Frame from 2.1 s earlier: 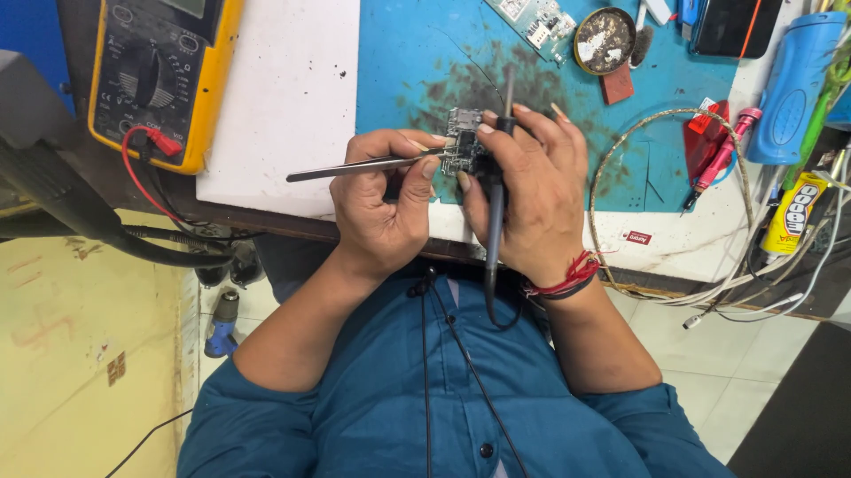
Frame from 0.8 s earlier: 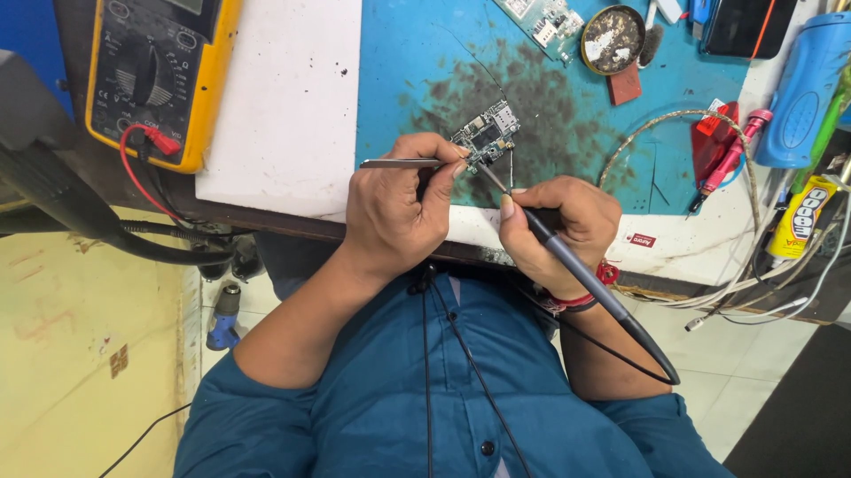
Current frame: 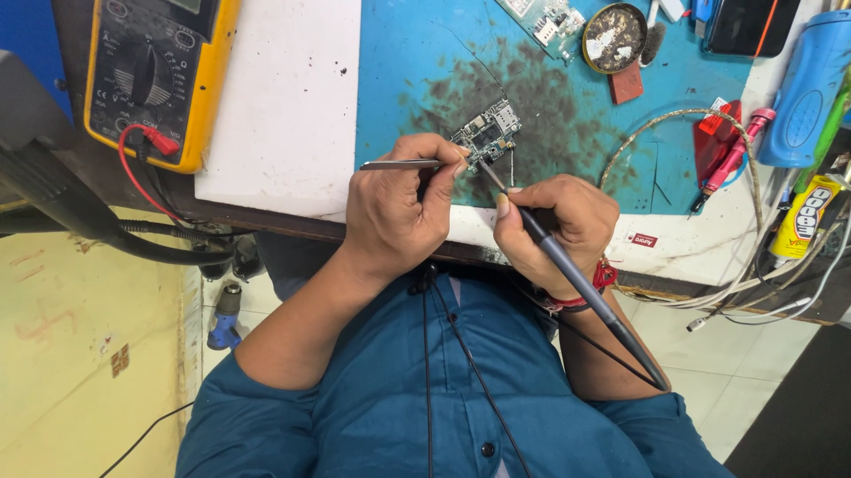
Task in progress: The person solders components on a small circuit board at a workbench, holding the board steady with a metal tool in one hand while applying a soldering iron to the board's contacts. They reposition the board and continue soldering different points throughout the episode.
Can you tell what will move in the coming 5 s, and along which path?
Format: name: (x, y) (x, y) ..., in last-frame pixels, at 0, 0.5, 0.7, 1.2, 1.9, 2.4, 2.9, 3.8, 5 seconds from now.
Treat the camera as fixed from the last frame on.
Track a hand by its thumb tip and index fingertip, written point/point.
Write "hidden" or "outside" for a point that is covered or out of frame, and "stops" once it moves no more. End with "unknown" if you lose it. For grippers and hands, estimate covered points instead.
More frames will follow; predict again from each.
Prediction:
left hand: (459, 160)/(448, 154) (462, 158)/(451, 151) (468, 153)/(455, 143) (470, 147)/(457, 139) (465, 153)/(452, 142) (460, 151)/(446, 143) stops
right hand: (499, 201)/(518, 199) (508, 192)/(529, 184) (512, 195)/(526, 187) (505, 190)/(519, 187) (510, 193)/(531, 184) (512, 197)/(523, 186) (501, 201)/(517, 199) (502, 197)/(515, 195) (503, 192)/(515, 191)

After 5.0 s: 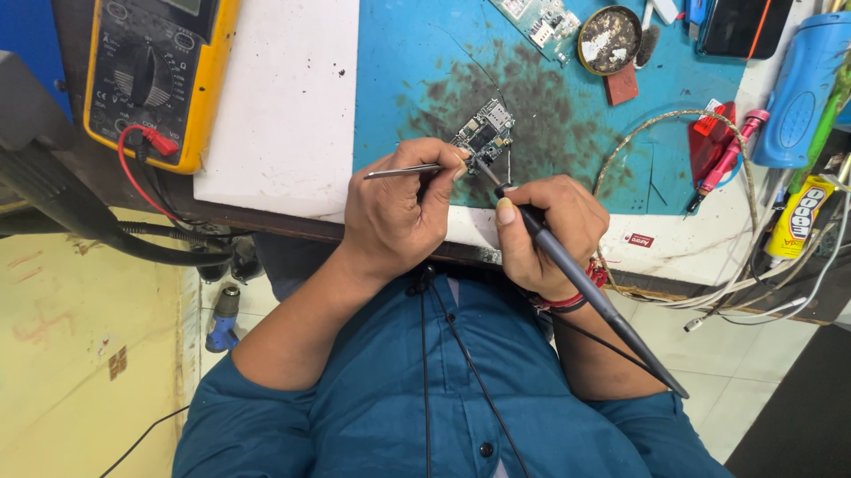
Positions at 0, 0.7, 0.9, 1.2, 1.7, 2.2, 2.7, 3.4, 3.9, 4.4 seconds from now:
small circuit board: (483, 134) (483, 134) (483, 134) (483, 134) (483, 134) (483, 134) (483, 134) (488, 156) (486, 170) (486, 170)
metal tweezers: (411, 170) (406, 168) (405, 168) (405, 168) (405, 169) (403, 169) (399, 171) (412, 182) (391, 164) (407, 169)
grey soldering iron: (557, 251) (557, 252) (556, 252) (559, 251) (559, 251) (561, 249) (557, 253) (515, 229) (553, 252) (548, 256)
right hand: (504, 199)/(516, 198) (502, 200)/(514, 198) (502, 198)/(515, 198) (503, 198)/(517, 198) (505, 198)/(518, 198) (507, 196)/(518, 197) (503, 198)/(512, 200) (484, 190)/(521, 143) (510, 203)/(531, 186) (495, 211)/(505, 205)

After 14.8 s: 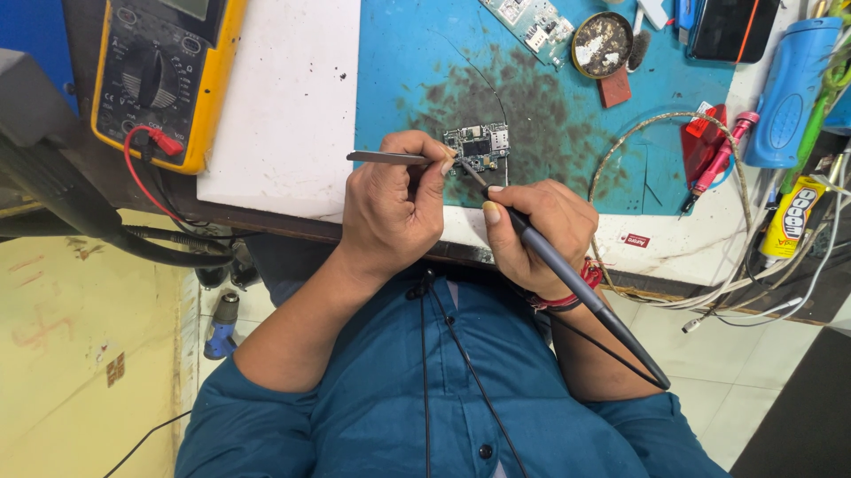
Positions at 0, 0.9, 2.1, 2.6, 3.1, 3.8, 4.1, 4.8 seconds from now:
grey soldering iron: (547, 252) (548, 252) (548, 252) (546, 252) (548, 251) (551, 253) (525, 246) (535, 223)
right hand: (489, 199)/(498, 191) (490, 198)/(500, 190) (489, 200)/(499, 192) (488, 200)/(498, 192) (492, 199)/(501, 194) (500, 201)/(505, 189) (491, 188)/(500, 168) (500, 186)/(540, 153)

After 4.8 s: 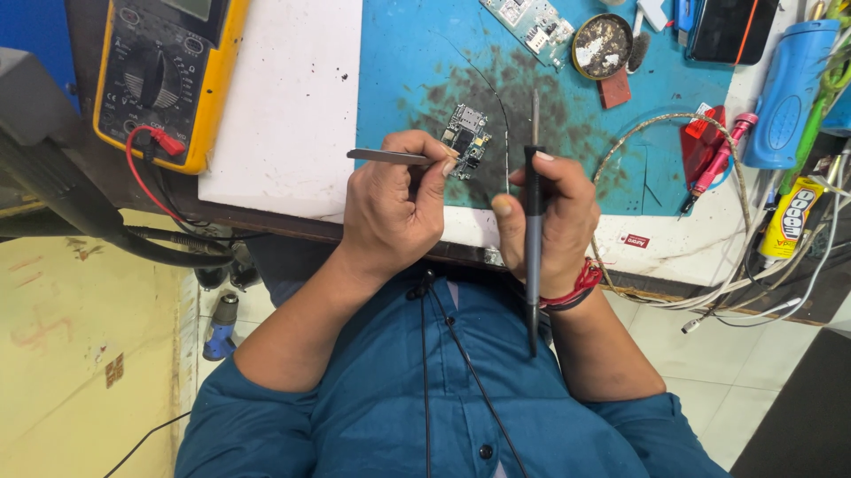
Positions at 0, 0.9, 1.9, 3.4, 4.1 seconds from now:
grey soldering iron: (533, 226) (555, 242) stops
right hand: (496, 188)/(538, 153) (498, 192)/(504, 185) (498, 191)/(504, 185) (500, 192)/(506, 188) (502, 195)/(508, 190)

